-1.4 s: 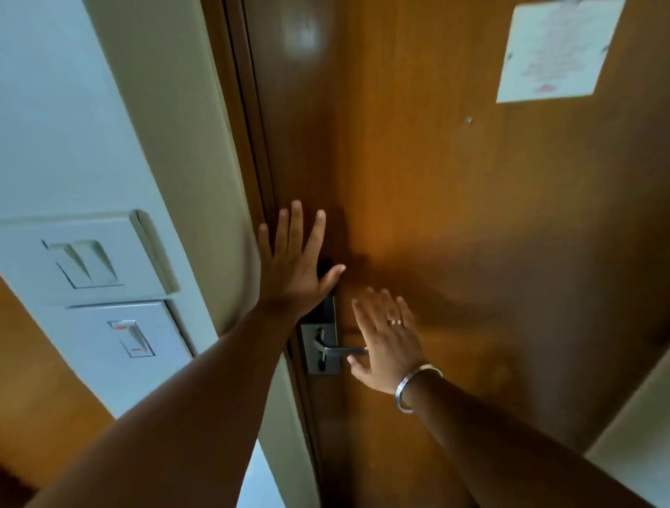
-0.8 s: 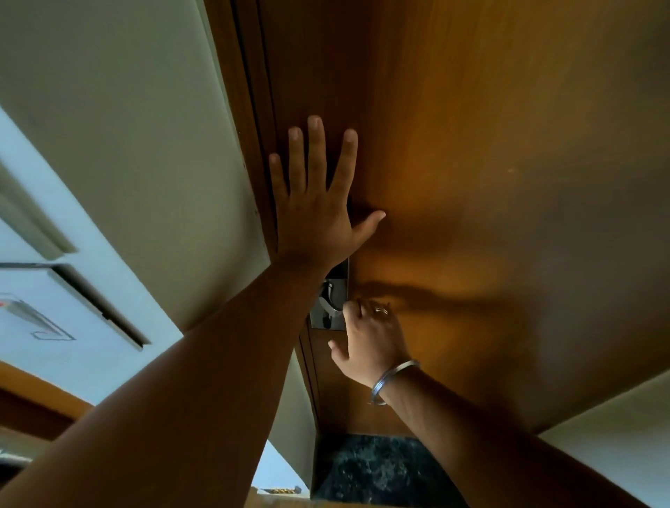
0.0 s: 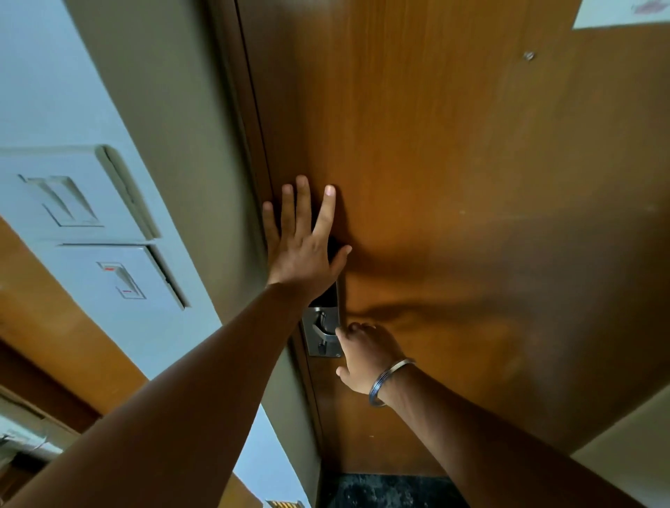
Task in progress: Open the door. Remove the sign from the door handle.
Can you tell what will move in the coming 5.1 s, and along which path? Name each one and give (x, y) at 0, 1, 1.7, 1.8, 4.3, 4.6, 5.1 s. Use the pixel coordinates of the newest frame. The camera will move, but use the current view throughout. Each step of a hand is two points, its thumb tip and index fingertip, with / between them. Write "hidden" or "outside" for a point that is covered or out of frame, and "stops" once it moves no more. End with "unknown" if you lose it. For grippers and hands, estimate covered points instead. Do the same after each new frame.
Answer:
brown wooden door: (466, 220) (423, 420) hidden hidden hidden hidden outside
white do-not-disturb sign: hidden (247, 498) (247, 498) outside outside outside outside
left hand: (349, 248)/(324, 186) (246, 423)/(255, 355) outside outside outside (401, 492)/(392, 478) (229, 432)/(236, 426)
right hand: (333, 362)/(339, 335) outside/(356, 474) unknown

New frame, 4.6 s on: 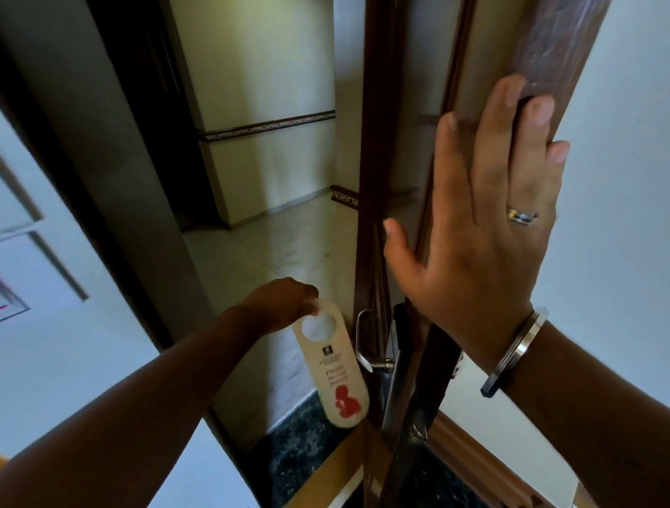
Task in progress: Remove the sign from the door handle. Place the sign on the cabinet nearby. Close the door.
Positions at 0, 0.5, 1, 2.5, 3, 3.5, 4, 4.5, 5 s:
brown wooden door: (421, 204) (349, 282) (319, 249) (319, 249) (319, 249) (378, 129) (349, 100) (301, 106) (288, 105)
white do-not-disturb sign: (332, 364) (249, 386) (247, 399) (492, 398) hidden hidden hidden hidden hidden
left hand: (319, 308)/(311, 311) (219, 309)/(221, 302) (150, 357)/(168, 325) (454, 379)/(450, 376) (394, 327)/(378, 308) (302, 204)/(260, 161) (251, 186)/(205, 135) (208, 181)/(164, 125) (194, 172)/(153, 117)
right hand: (404, 199)/(466, 112) (312, 173)/(290, 112) (283, 412)/(274, 361) (505, 413)/(511, 406) (426, 335)/(411, 306) (297, 209)/(294, 144) (255, 190)/(260, 129) (224, 186)/(224, 124) (212, 179)/(212, 120)

